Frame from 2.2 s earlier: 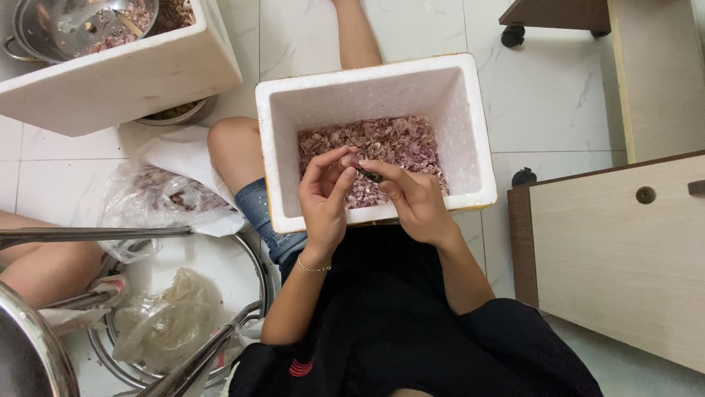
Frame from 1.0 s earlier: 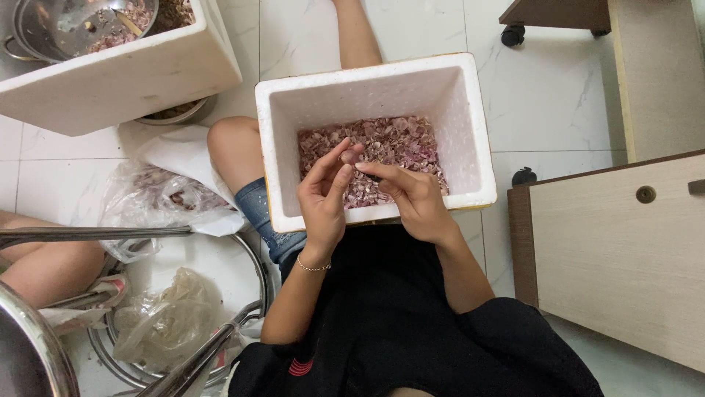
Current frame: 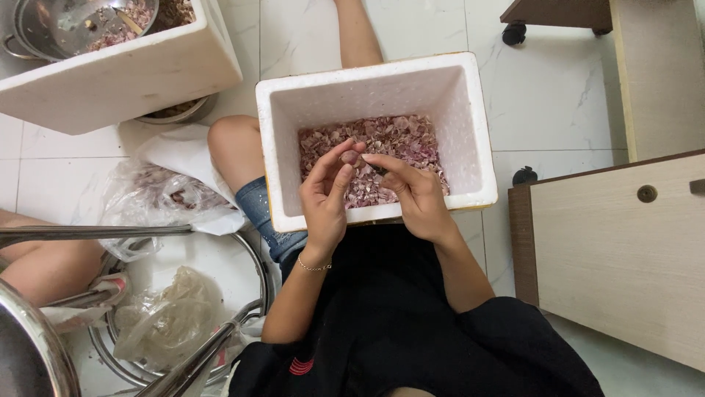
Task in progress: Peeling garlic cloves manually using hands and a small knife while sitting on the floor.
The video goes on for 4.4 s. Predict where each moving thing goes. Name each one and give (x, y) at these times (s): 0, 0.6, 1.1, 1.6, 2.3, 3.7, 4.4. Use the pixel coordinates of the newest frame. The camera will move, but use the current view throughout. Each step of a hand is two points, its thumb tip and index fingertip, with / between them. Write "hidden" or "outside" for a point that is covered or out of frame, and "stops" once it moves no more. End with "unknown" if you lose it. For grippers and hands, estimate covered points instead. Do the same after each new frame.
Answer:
small wooden-handled knife: (379, 169) (384, 162) (390, 157) (403, 153) (405, 156) (380, 168) (379, 169)
right hand: (384, 174)/(365, 157) (389, 168)/(370, 149) (394, 159)/(376, 137) (402, 167)/(401, 149) (401, 169)/(408, 166) (386, 177)/(372, 148) (385, 178)/(367, 152)

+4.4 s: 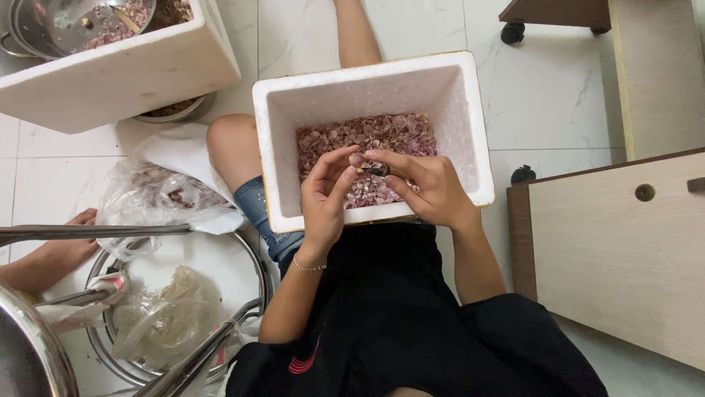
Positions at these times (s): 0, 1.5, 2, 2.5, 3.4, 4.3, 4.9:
small wooden-handled knife: (379, 170) (382, 172) (378, 171) (381, 172) (389, 159) (380, 149) (389, 163)
left hand: (353, 168)/(354, 146) (358, 171)/(360, 150) (358, 171)/(363, 152) (358, 170)/(366, 155) (348, 166)/(367, 154) (339, 165)/(357, 149) (353, 165)/(360, 153)
right hand: (385, 178)/(367, 152) (388, 171)/(363, 160) (386, 173)/(362, 159) (392, 172)/(368, 160) (398, 161)/(376, 146) (401, 161)/(370, 161) (395, 173)/(384, 148)

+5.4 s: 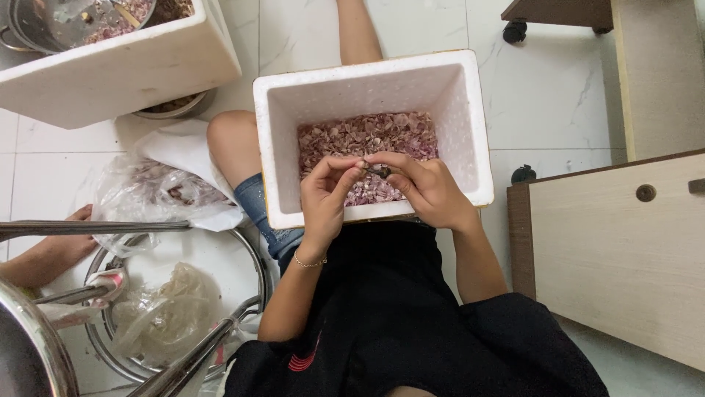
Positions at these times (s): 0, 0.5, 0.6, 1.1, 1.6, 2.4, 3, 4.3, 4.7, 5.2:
garlic clove: (362, 167) (365, 165) (363, 165) (368, 167) (368, 170) (362, 172) (383, 172) (384, 165) stops
small wooden-handled knife: (382, 171) (385, 170) (383, 169) (384, 171) (384, 173) (397, 172) (407, 171) (407, 165) stops
left hand: (360, 170)/(360, 161) (368, 168)/(362, 162) (368, 168)/(361, 162) (372, 171)/(365, 166) (369, 174)/(366, 170) (361, 174)/(365, 163) (377, 180)/(377, 166) (374, 168)/(373, 165) stops
right hand: (392, 176)/(369, 157) (390, 175)/(367, 154) (390, 175)/(367, 155) (387, 173)/(371, 164) (386, 175)/(372, 165) (398, 152)/(381, 138) (381, 181)/(378, 160) (384, 174)/(385, 156) stops

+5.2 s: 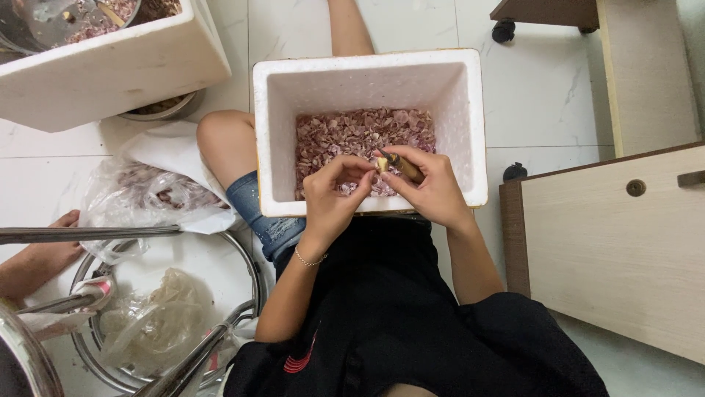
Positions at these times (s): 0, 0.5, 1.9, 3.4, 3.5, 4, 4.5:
garlic clove: (382, 164) (387, 163) (390, 167) (399, 166) (399, 169) (390, 183) (375, 182)
small wooden-handled knife: (402, 164) (403, 162) (405, 165) (424, 162) (424, 162) (411, 182) (396, 186)
left hand: (373, 171)/(370, 166) (368, 169)/(366, 164) (368, 172)/(365, 164) (380, 189)/(383, 181) (385, 186)/(383, 176) (383, 187)/(382, 153) (377, 195)/(377, 160)
right hand: (383, 177)/(380, 156) (391, 173)/(378, 154) (392, 174)/(381, 156) (387, 175)/(394, 157) (388, 178)/(395, 159) (381, 192)/(385, 173) (380, 196)/(371, 169)

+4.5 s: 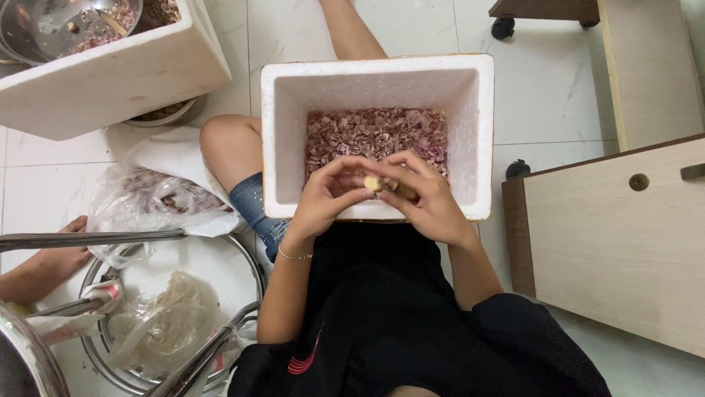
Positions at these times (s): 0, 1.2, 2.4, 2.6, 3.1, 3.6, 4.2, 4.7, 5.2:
garlic clove: (372, 183) (376, 160) (376, 166) (376, 168) (379, 169) (378, 168) (379, 167) (376, 166) (373, 165)
small wooden-handled knife: (393, 186) (397, 175) (397, 176) (397, 178) (395, 177) (395, 175) (395, 171) (401, 164) (393, 170)
left hand: (374, 196)/(373, 161) (379, 169)/(376, 142) (378, 175)/(376, 147) (379, 176)/(377, 150) (383, 179)/(382, 154) (382, 180)/(379, 154) (384, 179)/(374, 155) (382, 177)/(374, 153) (376, 174)/(371, 156)
right hand: (377, 197)/(367, 170) (404, 180)/(390, 153) (405, 181)/(391, 156) (404, 182)/(390, 157) (403, 182)/(388, 156) (400, 182)/(383, 165) (403, 176)/(387, 162) (407, 171)/(392, 153) (397, 178)/(383, 154)

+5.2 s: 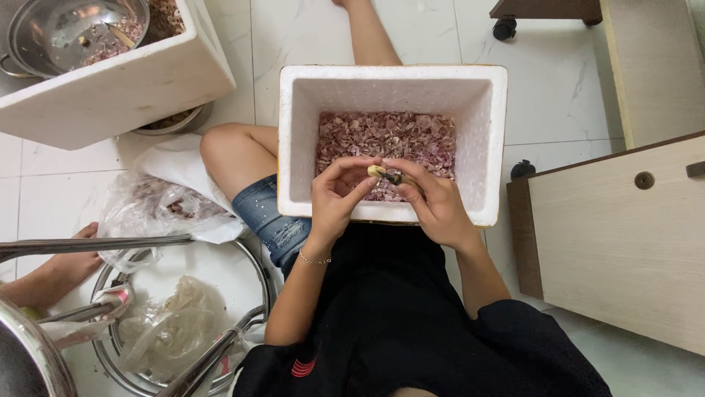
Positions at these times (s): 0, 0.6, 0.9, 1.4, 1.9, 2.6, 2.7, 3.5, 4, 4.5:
small wooden-handled knife: (395, 176) (396, 177) (406, 171) (405, 165) (427, 174) (396, 183) stops
right hand: (400, 184)/(386, 161) (400, 184)/(384, 165) (409, 177)/(394, 158) (407, 173)/(397, 151) (404, 177)/(402, 170) (397, 191)/(388, 158) (396, 193)/(384, 164) (395, 195)/(382, 162) (394, 195)/(378, 174) (397, 189)/(381, 171)

